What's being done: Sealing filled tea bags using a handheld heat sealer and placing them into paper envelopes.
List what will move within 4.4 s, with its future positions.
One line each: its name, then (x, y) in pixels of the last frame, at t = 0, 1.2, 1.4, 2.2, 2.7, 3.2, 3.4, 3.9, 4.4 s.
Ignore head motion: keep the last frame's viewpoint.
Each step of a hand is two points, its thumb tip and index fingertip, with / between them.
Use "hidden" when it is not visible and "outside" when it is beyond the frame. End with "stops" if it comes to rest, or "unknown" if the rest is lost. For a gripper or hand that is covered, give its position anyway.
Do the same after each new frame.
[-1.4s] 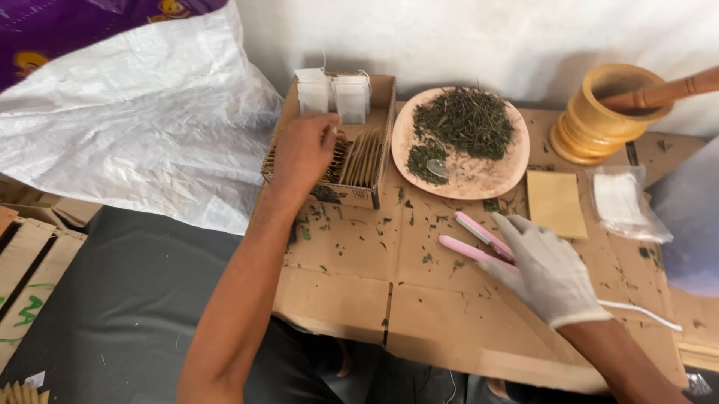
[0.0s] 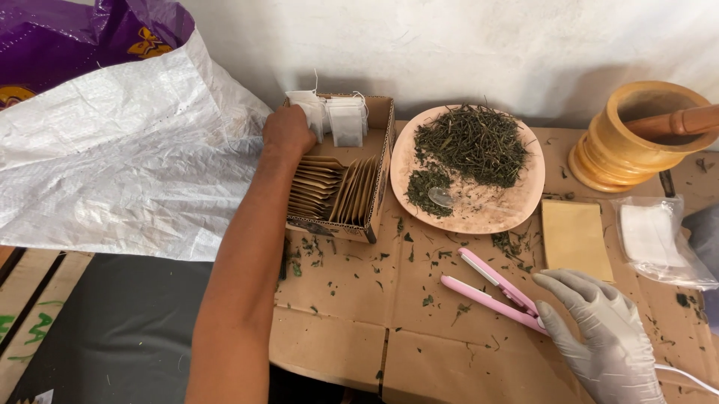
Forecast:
white filled tea bag: (307, 116) (443, 233) (473, 301) (483, 301) (474, 303) (475, 295) (460, 304) (423, 280) (409, 274)
pink handheld heat sealer: (500, 296) (500, 296) (500, 296) (500, 296) (500, 296) (500, 296) (500, 296) (500, 296) (483, 287)
left hand: (305, 135)/(298, 127) (430, 261)/(431, 262) (458, 320)/(471, 313) (471, 345)/(484, 294) (431, 289)/(420, 229) (450, 319)/(458, 296) (447, 307)/(451, 265) (415, 278)/(409, 233) (405, 274)/(401, 232)
right hand: (545, 310)/(539, 277) (557, 273)/(532, 242) (525, 276)/(474, 258) (491, 277)/(490, 266) (488, 277)/(484, 285) (490, 268)/(489, 266) (473, 280)/(472, 276) (495, 289)/(508, 261) (481, 315)/(493, 270)

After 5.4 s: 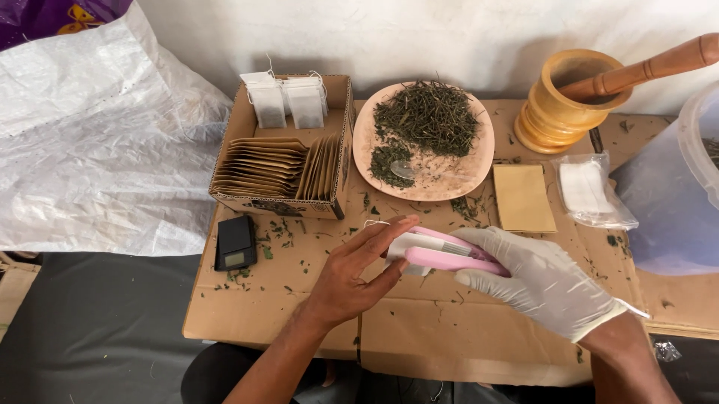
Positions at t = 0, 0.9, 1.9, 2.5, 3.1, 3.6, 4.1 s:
white filled tea bag: (411, 251) (429, 273) (428, 272) (428, 273) (426, 274) (421, 273) hidden
pink handheld heat sealer: (456, 254) (455, 260) (453, 257) (453, 258) (450, 258) (447, 259) (433, 259)
left hand: (403, 262)/(411, 220) (419, 273)/(423, 230) (418, 270)/(418, 226) (418, 271)/(420, 228) (417, 270)/(420, 228) (417, 275)/(417, 226) (404, 266)/(386, 194)
right hand: (457, 277)/(452, 246) (443, 281)/(439, 251) (440, 276)/(434, 254) (444, 276)/(437, 250) (439, 278)/(435, 251) (441, 278)/(435, 248) (436, 277)/(431, 243)

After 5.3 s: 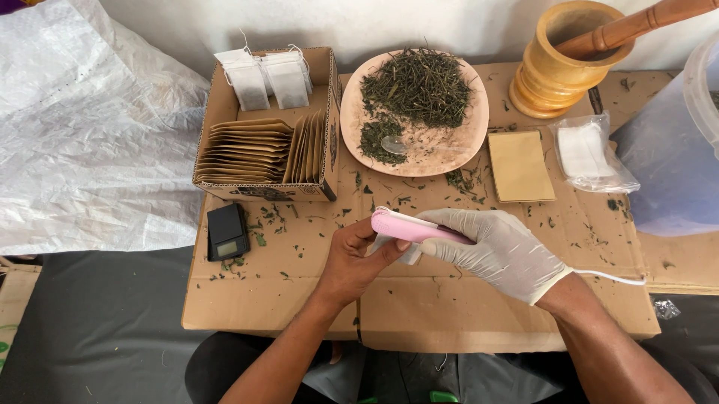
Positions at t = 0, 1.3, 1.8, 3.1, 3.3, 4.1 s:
left hand: (410, 244)/(408, 224) (404, 239)/(407, 226) (403, 233)/(402, 211) (399, 234)/(397, 209) (399, 232)/(397, 206) (408, 227)/(404, 222)
right hand: (411, 246)/(414, 216) (417, 241)/(418, 213) (417, 240)/(418, 208) (419, 239)/(417, 213) (418, 239)/(419, 211) (416, 230)/(421, 206)

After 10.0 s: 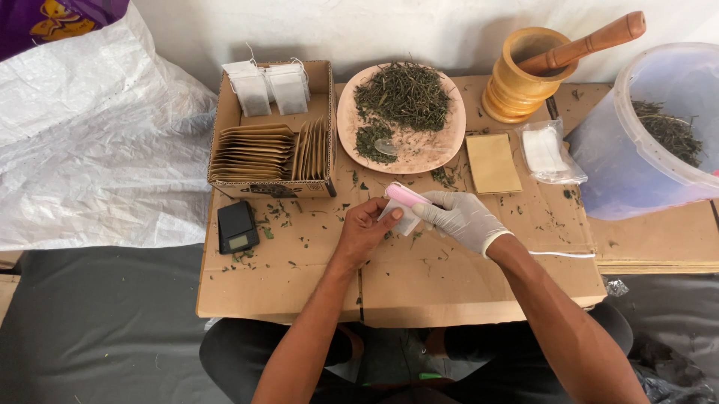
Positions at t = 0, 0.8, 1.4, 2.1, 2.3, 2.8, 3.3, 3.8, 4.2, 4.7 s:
white filled tea bag: (401, 217) (400, 217) (399, 218) (399, 218) (401, 217) (400, 213) (386, 202) stops
pink handheld heat sealer: (415, 200) (413, 202) (413, 203) (410, 203) (411, 202) (426, 207) (463, 215) (452, 220) (452, 221) (467, 229)
left hand: (403, 211)/(401, 210) (405, 209)/(404, 208) (404, 210)/(401, 208) (405, 211)/(402, 211) (405, 210)/(403, 211) (399, 210)/(399, 209) (383, 200)/(384, 198) stops
right hand: (408, 208)/(410, 207) (409, 210)/(409, 211) (407, 209)/(408, 210) (407, 211)/(408, 209) (407, 210)/(407, 206) (412, 216)/(420, 195) (451, 227)/(453, 196) (432, 231)/(437, 201) (435, 234)/(445, 197) (480, 195)/(482, 169)

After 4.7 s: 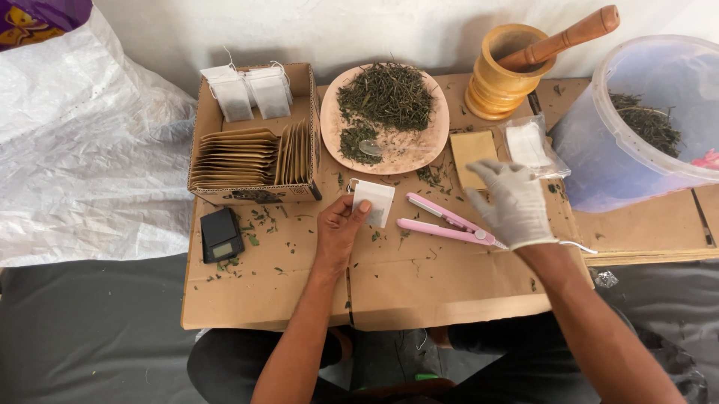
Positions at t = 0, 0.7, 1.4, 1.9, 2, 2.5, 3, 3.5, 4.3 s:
white filled tea bag: (373, 204) (373, 203) (375, 206) (378, 217) (379, 218) (393, 224) (391, 223) (391, 223) (410, 233)
brown paper envelope: (474, 157) (477, 168) (499, 122) (415, 206) (407, 214) (394, 235) (394, 234) (394, 233) (382, 227)
left hand: (369, 200)/(372, 199) (369, 201)/(371, 199) (369, 209)/(371, 204) (374, 216)/(374, 215) (376, 216)/(376, 216) (389, 225)/(389, 221) (389, 221)/(392, 220) (392, 220)/(391, 218) (380, 217)/(376, 230)
right hand: (466, 192)/(467, 166) (490, 200)/(483, 182) (540, 139)/(519, 132) (443, 187)/(429, 186) (432, 195)/(419, 194) (416, 189)/(399, 174) (393, 211)/(377, 183) (404, 217)/(396, 218) (397, 225)/(400, 215)

